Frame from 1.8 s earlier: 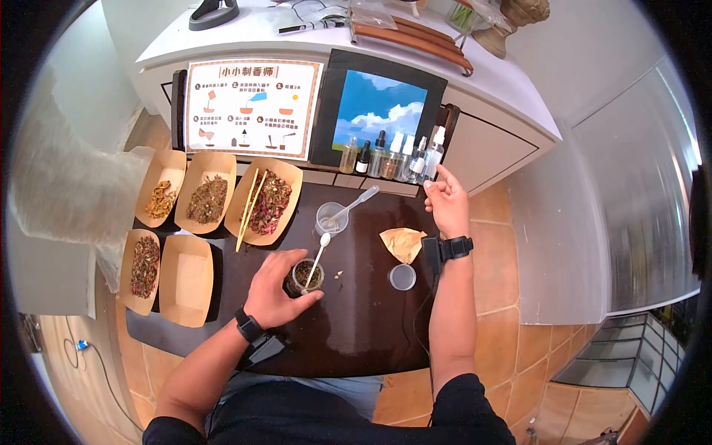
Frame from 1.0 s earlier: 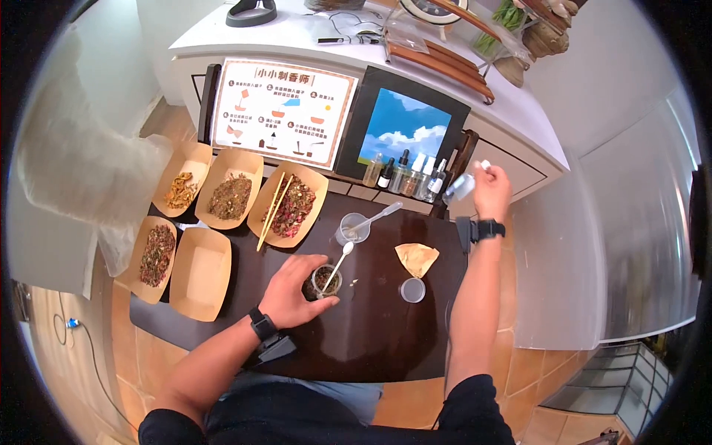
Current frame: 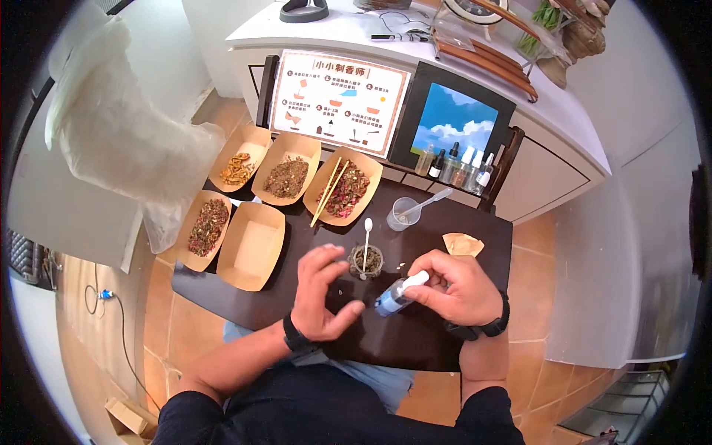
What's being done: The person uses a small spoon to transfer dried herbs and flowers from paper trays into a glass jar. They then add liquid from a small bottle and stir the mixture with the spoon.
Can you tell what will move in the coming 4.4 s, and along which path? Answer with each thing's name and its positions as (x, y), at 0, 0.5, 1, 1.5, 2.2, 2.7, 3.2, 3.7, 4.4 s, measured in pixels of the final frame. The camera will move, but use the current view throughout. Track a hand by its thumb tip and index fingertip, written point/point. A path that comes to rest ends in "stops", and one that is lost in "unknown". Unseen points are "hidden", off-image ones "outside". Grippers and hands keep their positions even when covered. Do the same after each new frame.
small clear bottle with blue label: (393, 298) (365, 320) (359, 320) (350, 308) (328, 295) (327, 294) (328, 294) (327, 293) (334, 293)
white spray pump top with tube: (416, 280) (378, 310) (382, 313) (501, 240) (481, 207) (443, 230) (411, 278) stops
clear plastic pipette: (426, 202) (426, 202) (426, 202) (426, 202) (426, 202) (426, 202) (426, 202) (437, 202) (366, 274)
left hand: (361, 303)/(344, 263) (384, 329)/(378, 298) (377, 327)/(374, 293) (368, 319)/(360, 288) (347, 301)/(338, 279) (347, 301)/(337, 278) (347, 301)/(337, 279) (329, 305)/(335, 277) (347, 307)/(342, 269)
right hand: (409, 294)/(415, 277) (383, 312)/(386, 305) (377, 325)/(371, 297) (478, 235)/(480, 225) (477, 200)/(472, 190) (433, 229)/(446, 226) (440, 209)/(456, 188) (472, 196)/(468, 191) (373, 271)/(375, 264)

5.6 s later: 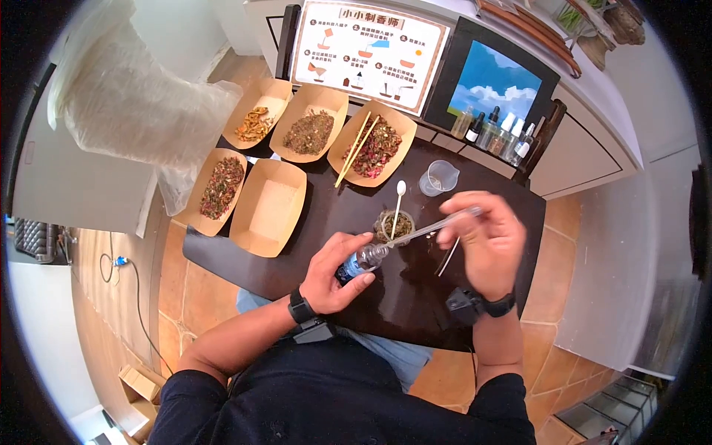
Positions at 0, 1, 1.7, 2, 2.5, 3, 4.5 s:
clear plastic pipette: (432, 228) (437, 211) (435, 212) (435, 213) (436, 213) (437, 212) (414, 234)

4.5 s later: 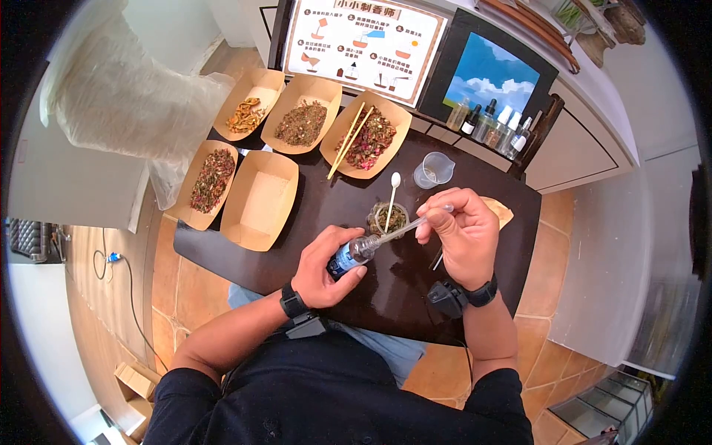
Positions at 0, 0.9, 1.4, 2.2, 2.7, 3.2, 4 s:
clear plastic pipette: (409, 227) (489, 201) (538, 172) (492, 250) (484, 254) (472, 255) (447, 239)
right hand: (432, 211)/(432, 204) (537, 188)/(522, 184) (520, 183)/(525, 183) (465, 266)/(471, 264) (462, 271)/(470, 262) (459, 259)/(468, 250) (483, 254)/(494, 244)

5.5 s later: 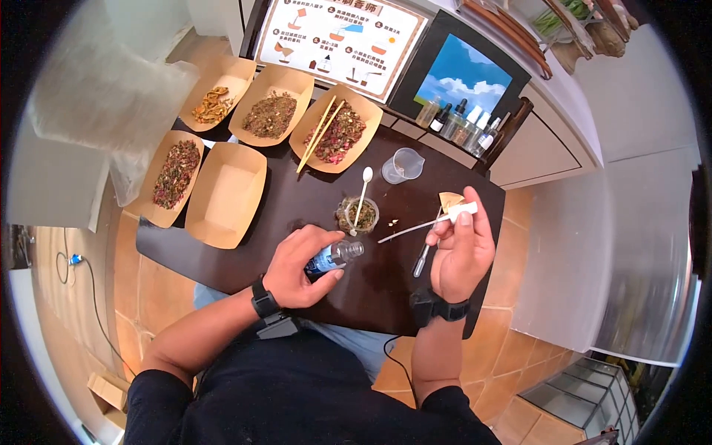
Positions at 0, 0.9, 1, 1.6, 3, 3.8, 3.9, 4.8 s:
small clear bottle with blue label: (332, 258) (331, 262) (333, 266) (333, 266) (388, 271) (497, 147) (497, 145) (502, 139)
white spray pump top with tube: (459, 211) (366, 255) (370, 259) (369, 261) (438, 261) (519, 135) (518, 132) (514, 121)
left hand: (335, 271)/(340, 235) (339, 279)/(342, 240) (341, 283)/(346, 245) (341, 284)/(347, 246) (340, 285)/(346, 252) (334, 277)/(344, 256) (334, 277)/(344, 256) (339, 258)/(335, 224)
right hand: (463, 213)/(466, 187) (367, 259)/(370, 248) (367, 267)/(371, 252) (365, 275)/(367, 250) (425, 266)/(432, 253) (511, 134)/(519, 137) (510, 131)/(518, 134) (431, 173)/(435, 165)

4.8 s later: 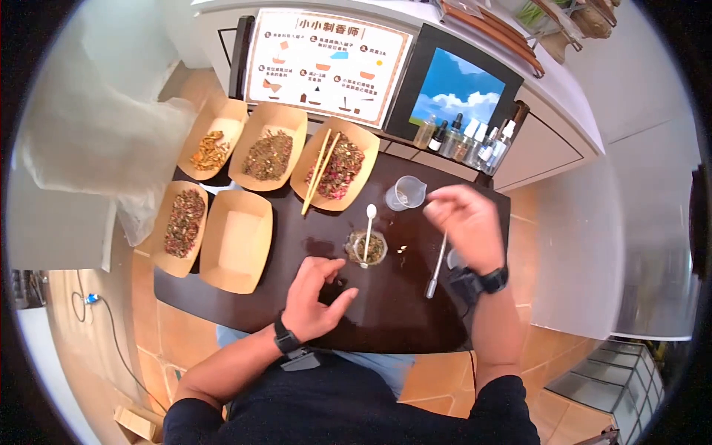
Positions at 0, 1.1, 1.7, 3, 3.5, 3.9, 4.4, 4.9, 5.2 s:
small white long-handled spoon: (368, 234) (390, 240) (380, 249) (386, 251) (386, 244) (388, 251) (385, 252) (382, 246) (381, 254)
left hand: (353, 292)/(344, 263) (379, 269)/(371, 229) stops
right hand: (433, 202)/(436, 191) (397, 241)/(395, 237) (383, 251)/(380, 246) (390, 255)/(389, 249) (394, 247)/(393, 243) (392, 254)/(390, 249) (385, 255)/(386, 252) (384, 244)/(385, 240) (380, 260)/(381, 254)

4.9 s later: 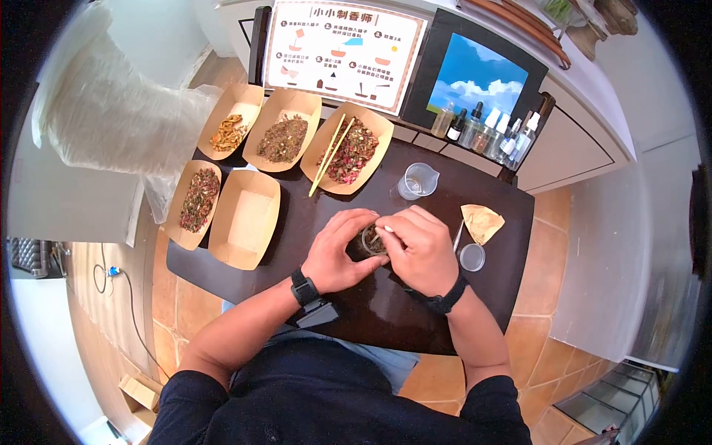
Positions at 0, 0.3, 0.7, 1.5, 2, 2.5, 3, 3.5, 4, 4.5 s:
small white long-handled spoon: (383, 233) (380, 241) (382, 241) (388, 235) (387, 235) (392, 231) (399, 235) (392, 233) (383, 238) (390, 238)
right hand: (384, 231)/(386, 226) (378, 247)/(379, 240) (391, 241)/(386, 234) (406, 244)/(394, 236) (401, 242)/(391, 236) (394, 233)/(394, 230) (401, 230)/(402, 227) (399, 231)/(396, 228) (388, 236)/(383, 234) (398, 236)/(391, 234)

